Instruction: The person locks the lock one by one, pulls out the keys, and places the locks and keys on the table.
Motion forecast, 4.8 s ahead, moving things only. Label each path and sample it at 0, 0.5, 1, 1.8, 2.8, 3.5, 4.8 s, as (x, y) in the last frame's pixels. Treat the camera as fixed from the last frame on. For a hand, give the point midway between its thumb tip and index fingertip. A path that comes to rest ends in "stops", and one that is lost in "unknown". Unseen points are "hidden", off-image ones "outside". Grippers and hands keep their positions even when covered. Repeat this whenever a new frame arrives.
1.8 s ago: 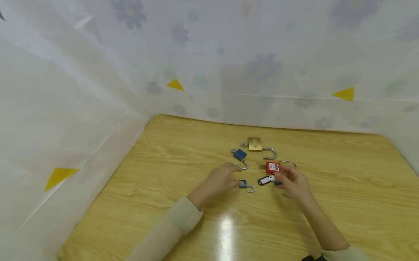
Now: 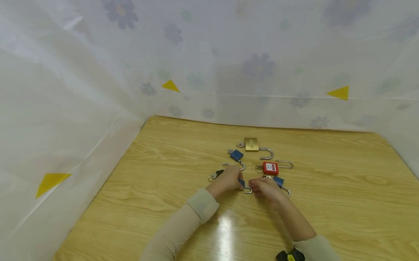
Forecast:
small blue padlock: (242, 184) (251, 187) (256, 197) (258, 201) (261, 200) (258, 198) (254, 200)
small silver key: hidden (246, 195) (252, 207) (257, 212) (260, 213) (257, 211) (253, 214)
left hand: (245, 187) (253, 190) (259, 199) (264, 201) (269, 203) (266, 199) (262, 203)
right hand: (253, 182) (257, 180) (261, 185) (264, 187) (258, 187) (260, 186) (256, 193)

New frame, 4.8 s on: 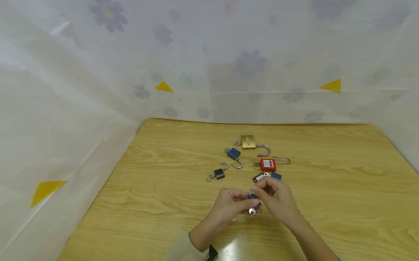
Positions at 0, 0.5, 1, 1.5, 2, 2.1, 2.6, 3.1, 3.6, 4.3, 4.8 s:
small blue padlock: (253, 198) (245, 189) (244, 187) (244, 188) (242, 187) (237, 183) (210, 175) (209, 179) (213, 184) (218, 193) (216, 198)
small silver key: (252, 212) (246, 201) (244, 199) (245, 200) (243, 203) (239, 207) (219, 215) (216, 216) stops
left hand: (260, 200) (252, 188) (249, 185) (250, 185) (246, 182) (242, 179) (214, 171) (213, 175) (218, 180) (222, 189) (217, 197)
right hand: (254, 191) (259, 190) (247, 197) (248, 199) (245, 203) (241, 206) (221, 217) (221, 218) (221, 220) (223, 192) (221, 198)

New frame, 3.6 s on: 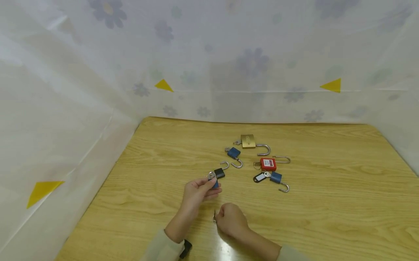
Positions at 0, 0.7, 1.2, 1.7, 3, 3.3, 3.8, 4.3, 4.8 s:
small blue padlock: (214, 183) (219, 193) (216, 198) (215, 199) stops
black padlock: (219, 173) (219, 173) (219, 173) (219, 173) (219, 173) (219, 173) (220, 172) (221, 170) (231, 162)
key with ring: (211, 176) (211, 176) (211, 176) (211, 176) (211, 176) (211, 176) (217, 176) (222, 175) (228, 174)
left hand: (219, 180) (223, 189) (217, 197) (216, 199) (214, 201) (214, 190) (222, 173) (224, 175) (236, 165)
right hand: (222, 220) (224, 192) (221, 198) (219, 199) (217, 201) (222, 187) (230, 175) (230, 173) (242, 159)

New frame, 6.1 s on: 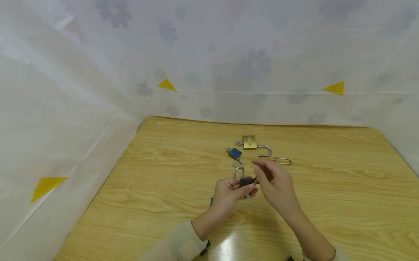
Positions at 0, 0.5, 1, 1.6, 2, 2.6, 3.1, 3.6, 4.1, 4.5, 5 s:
black padlock: (247, 183) (246, 184) (250, 187) (248, 186) (247, 186) (246, 185) (245, 183) (240, 177) stops
key with ring: (247, 196) (246, 198) (249, 201) (248, 202) (247, 202) (246, 202) (244, 200) (239, 193) stops
left hand: (256, 184) (256, 185) (260, 188) (258, 187) (257, 188) (256, 187) (254, 184) (249, 177) stops
right hand: (253, 167) (240, 172) (253, 173) (252, 175) (250, 180) (248, 175) (249, 169) (254, 182) (244, 190) stops

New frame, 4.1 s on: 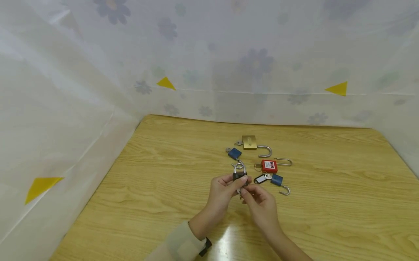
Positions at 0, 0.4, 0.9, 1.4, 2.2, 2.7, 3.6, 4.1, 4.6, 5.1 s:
black padlock: (240, 178) (242, 177) (242, 178) (236, 172) (221, 172) (221, 174) (229, 180) (238, 190) (237, 198) (236, 202)
key with ring: (240, 193) (241, 193) (241, 194) (239, 197) (236, 221) stops
left hand: (249, 178) (250, 178) (250, 177) (245, 172) (230, 170) (230, 172) (236, 178) (243, 188) (238, 198) (234, 205)
right hand: (244, 191) (244, 191) (244, 192) (241, 198) (242, 222) (241, 222) (239, 223) (243, 188) (243, 196) (240, 202)

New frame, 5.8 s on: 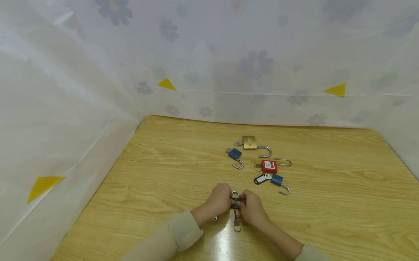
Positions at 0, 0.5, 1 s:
left hand: (233, 202) (238, 198) (274, 179)
right hand: (239, 202) (253, 188) (275, 184)

